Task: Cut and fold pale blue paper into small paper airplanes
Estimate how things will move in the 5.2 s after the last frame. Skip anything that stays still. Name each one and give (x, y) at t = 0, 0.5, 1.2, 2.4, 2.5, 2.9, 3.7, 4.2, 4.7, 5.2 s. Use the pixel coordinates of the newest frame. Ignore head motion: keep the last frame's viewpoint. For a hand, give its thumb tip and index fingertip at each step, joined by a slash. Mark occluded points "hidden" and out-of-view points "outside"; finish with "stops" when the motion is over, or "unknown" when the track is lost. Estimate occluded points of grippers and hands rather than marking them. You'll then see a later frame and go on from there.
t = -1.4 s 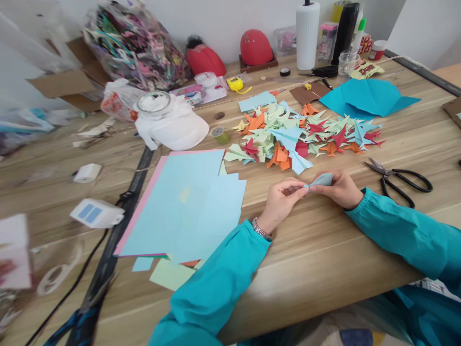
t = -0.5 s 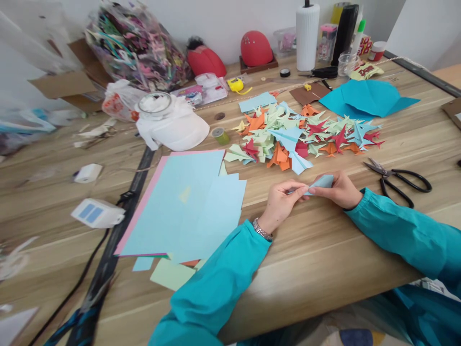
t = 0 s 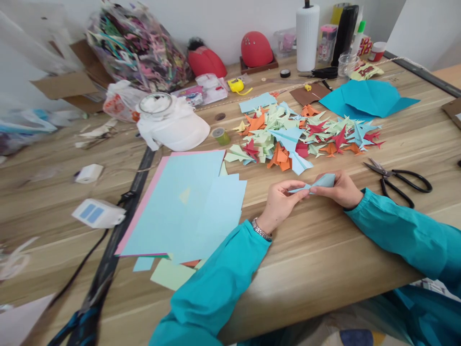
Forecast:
pale blue paper airplane: (319, 183) (317, 183) (321, 178) (313, 183) (313, 183) (315, 185) (315, 194) (317, 190) (316, 190) (314, 185)
left hand: (312, 191)/(306, 187) (311, 191)/(305, 188) (300, 180)/(300, 174) (312, 193)/(310, 188) (311, 191)/(310, 189) (311, 192)/(310, 194) (314, 194)/(311, 199) (314, 194)/(311, 195) (313, 191)/(310, 192) (310, 188)/(308, 190)
right hand: (310, 193)/(312, 193) (309, 193)/(312, 190) (311, 186)/(316, 184) (310, 189)/(309, 188) (310, 190)/(309, 188) (308, 191)/(309, 190) (310, 187)/(315, 194) (309, 191)/(312, 193) (314, 179)/(314, 190) (308, 196)/(309, 199)

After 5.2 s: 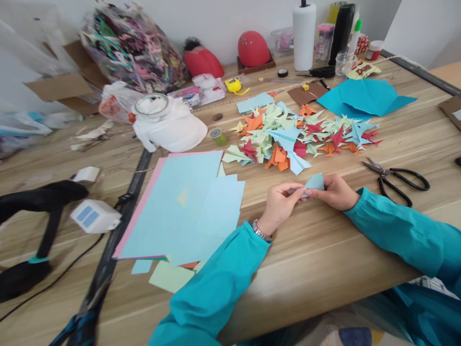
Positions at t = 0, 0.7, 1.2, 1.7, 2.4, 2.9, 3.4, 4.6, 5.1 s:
pale blue paper airplane: (313, 185) (312, 183) (312, 182) (311, 182) (309, 182) (308, 180) (305, 179) (309, 182) (304, 178)
left hand: (309, 188)/(306, 190) (308, 188)/(305, 189) (308, 188)/(306, 189) (312, 195)/(307, 188) (310, 192)/(302, 188) (307, 192)/(301, 186) (307, 191)/(300, 185) (311, 194)/(303, 187) (305, 189)/(297, 182)
right hand: (306, 196)/(307, 199) (305, 198)/(311, 201) (307, 195)/(312, 199) (308, 192)/(313, 199) (305, 193)/(310, 196) (305, 192)/(322, 191) (307, 189)/(321, 190) (307, 196)/(306, 194) (312, 183)/(324, 182)

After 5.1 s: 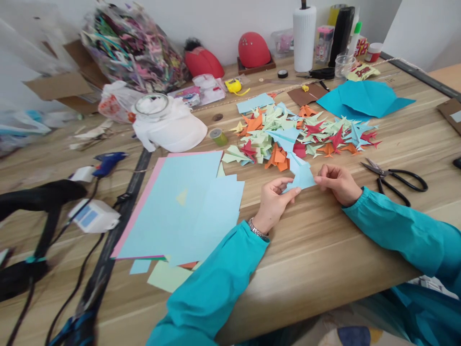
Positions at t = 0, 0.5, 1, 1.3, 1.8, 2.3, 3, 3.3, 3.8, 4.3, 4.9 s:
pale blue paper airplane: (303, 179) (308, 179) (310, 176) (312, 176) (313, 179) stops
left hand: (304, 189)/(296, 183) (308, 193)/(301, 183) (304, 188)/(299, 179) (306, 187)/(295, 175) (306, 188)/(300, 184) (309, 191)/(306, 189) (308, 191)/(302, 187) stops
right hand: (311, 183)/(323, 182) (308, 189)/(316, 190) (310, 184)/(313, 183) (310, 186)/(311, 158) (308, 193)/(305, 183) (307, 194)/(306, 187) (306, 191)/(308, 192) (306, 193)/(307, 191) (307, 191)/(306, 186) stops

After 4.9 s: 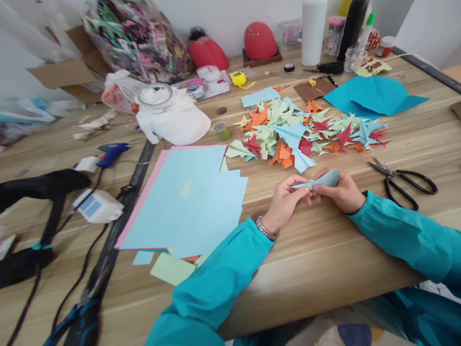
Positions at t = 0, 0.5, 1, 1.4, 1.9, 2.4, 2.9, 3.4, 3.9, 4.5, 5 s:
left hand: (312, 189)/(308, 185) (312, 187)/(308, 183) (312, 189)/(307, 186) (310, 185)/(309, 182) (307, 185)/(310, 182) (306, 184)/(309, 180) (304, 185)/(310, 180) (300, 186)/(310, 180) (303, 185)/(309, 180) (306, 188)/(312, 181) (311, 187)/(311, 183)

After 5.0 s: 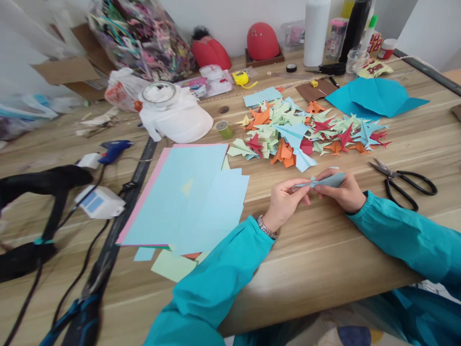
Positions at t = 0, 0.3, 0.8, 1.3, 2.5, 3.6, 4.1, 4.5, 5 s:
pale blue paper airplane: (324, 180) (323, 178) (323, 179) (322, 181) (321, 181) (321, 184) (317, 176) (325, 196) (323, 202)
left hand: (312, 186)/(312, 182) (311, 186)/(311, 183) (312, 189)/(312, 184) (313, 190)/(312, 187) (309, 190)/(310, 188) (317, 190)/(313, 196) (310, 183)/(305, 190) (323, 201)/(313, 206) (319, 197)/(312, 202)
right hand: (314, 189)/(314, 181) (313, 189)/(314, 185) (314, 189)/(314, 183) (316, 189)/(318, 188) (315, 192)/(314, 187) (317, 190)/(318, 186) (332, 169)/(327, 161) (319, 196)/(317, 168) (317, 200)/(308, 180)

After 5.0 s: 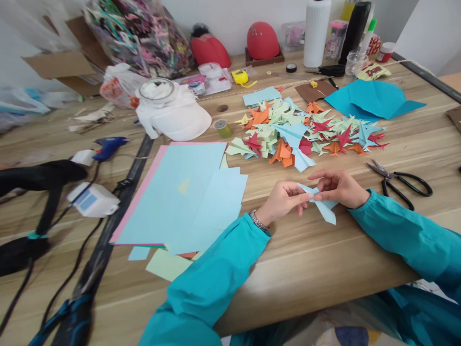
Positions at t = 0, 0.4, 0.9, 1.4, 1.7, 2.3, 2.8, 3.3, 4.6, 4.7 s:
left hand: (316, 197)/(310, 202) (318, 197)/(308, 204) (319, 198)/(308, 205) (321, 194)/(310, 201) (321, 192)/(308, 200) (315, 185)/(308, 199) (311, 181)/(305, 192) (308, 178)/(306, 193) (316, 186)/(310, 196) (315, 186)/(310, 196)
right hand: (315, 200)/(307, 180) (311, 204)/(313, 196) (311, 207)/(319, 199) (312, 208)/(318, 199) (311, 205)/(316, 199) (312, 200)/(317, 194) (311, 199)/(318, 193) (311, 198)/(317, 192) (311, 197)/(313, 196) (311, 197)/(314, 195)

